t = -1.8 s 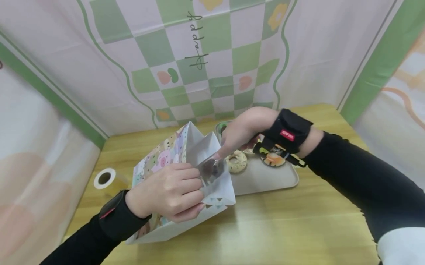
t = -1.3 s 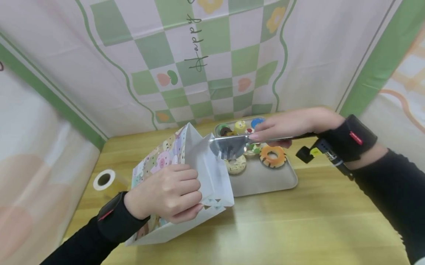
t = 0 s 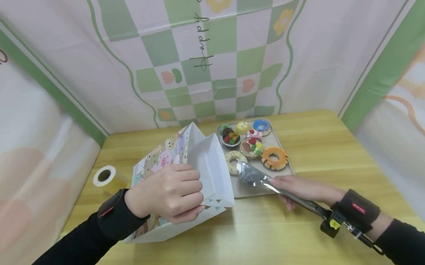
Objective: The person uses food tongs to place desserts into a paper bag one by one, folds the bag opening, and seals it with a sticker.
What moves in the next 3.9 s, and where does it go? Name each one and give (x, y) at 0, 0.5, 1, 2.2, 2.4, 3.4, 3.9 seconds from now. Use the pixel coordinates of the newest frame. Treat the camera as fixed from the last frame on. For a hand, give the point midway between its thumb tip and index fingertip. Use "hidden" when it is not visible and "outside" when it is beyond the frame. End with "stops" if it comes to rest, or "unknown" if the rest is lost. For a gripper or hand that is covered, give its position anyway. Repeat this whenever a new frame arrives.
metal food tongs: (282, 191) (284, 200) (274, 197) (270, 191) (272, 192) (293, 202) (303, 195)
cream sprinkled donut: (235, 162) (235, 162) (235, 162) (233, 158) (234, 158) (241, 158) (244, 147)
right hand: (282, 187) (282, 195) (270, 190) (267, 184) (267, 184) (285, 191) (293, 183)

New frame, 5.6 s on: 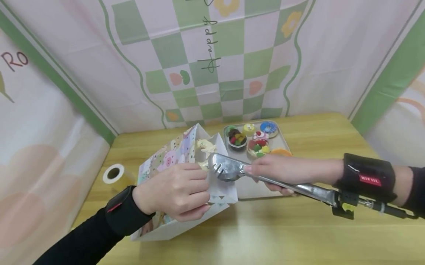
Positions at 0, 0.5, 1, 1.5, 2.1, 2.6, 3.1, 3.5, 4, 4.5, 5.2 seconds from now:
metal food tongs: (272, 180) (274, 185) (258, 176) (250, 167) (262, 160) (302, 162) (325, 177) (340, 199) (336, 204) (327, 194) (322, 197)
cream sprinkled donut: (205, 153) (208, 165) hidden hidden hidden hidden hidden hidden hidden hidden hidden
orange striped donut: (281, 155) (281, 155) (281, 155) (281, 155) (281, 155) (281, 155) (281, 155) (281, 155) (281, 155) (281, 155) (268, 154)
left hand: (211, 201) (215, 204) (220, 207) (222, 207) (215, 203) (213, 206) (213, 205) (214, 205) (212, 206) stops
right hand: (262, 178) (264, 186) (254, 179) (247, 172) (259, 167) (300, 158) (322, 167) (331, 189) (325, 194) (319, 185) (313, 188)

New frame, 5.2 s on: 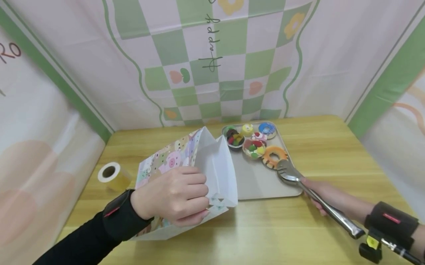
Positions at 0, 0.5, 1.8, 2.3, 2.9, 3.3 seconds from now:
cartoon-print paper bag: (185, 183) (187, 183) (191, 183) (191, 183) (192, 184) (196, 185)
metal food tongs: (319, 199) (329, 198) (307, 165) (271, 159) (250, 161) (245, 159)
orange striped donut: (275, 158) (284, 154) (239, 162) (217, 166) hidden hidden
left hand: (211, 207) (212, 207) (214, 208) (215, 212) (219, 211) (223, 212)
right hand: (311, 189) (323, 188) (301, 166) (270, 162) (248, 165) (243, 164)

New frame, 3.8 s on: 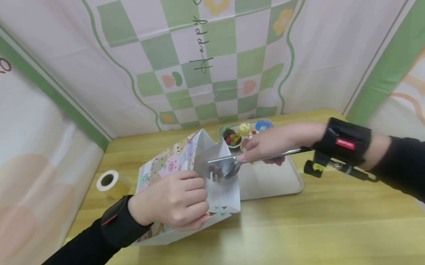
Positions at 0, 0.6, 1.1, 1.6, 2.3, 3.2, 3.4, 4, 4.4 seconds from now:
metal food tongs: (259, 157) (291, 137) (287, 147) (281, 150) (279, 151) (278, 154) (280, 153) (292, 151) (292, 146)
colorful fruit tart with pale crust: hidden (252, 148) (252, 148) (252, 148) (252, 147) (253, 146) (255, 145) (261, 142) (255, 139)
right hand: (255, 163) (295, 144) (293, 150) (288, 155) (285, 159) (285, 159) (287, 156) (299, 155) (299, 152)

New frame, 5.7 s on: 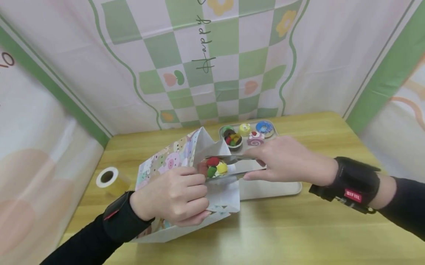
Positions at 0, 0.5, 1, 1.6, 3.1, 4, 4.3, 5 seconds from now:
metal food tongs: (249, 166) (241, 167) (232, 172) (226, 172) (284, 133) (278, 138) stops
colorful fruit tart with pale crust: (213, 168) (208, 171) (206, 176) (204, 176) (205, 183) stops
right hand: (255, 171) (245, 173) (238, 176) (235, 176) (288, 131) (285, 140) (285, 142) (283, 143)

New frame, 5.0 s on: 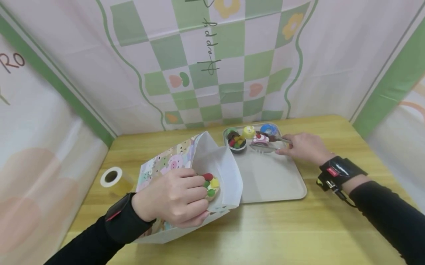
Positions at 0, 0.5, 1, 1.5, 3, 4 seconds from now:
metal food tongs: (282, 144) (282, 144) (283, 143) (288, 137) (257, 153) (228, 156)
pink strawberry cake roll: (261, 140) (260, 140) (260, 139) (260, 133) (219, 157) (201, 162)
right hand: (288, 146) (288, 145) (290, 144) (294, 139) (259, 155) (230, 160)

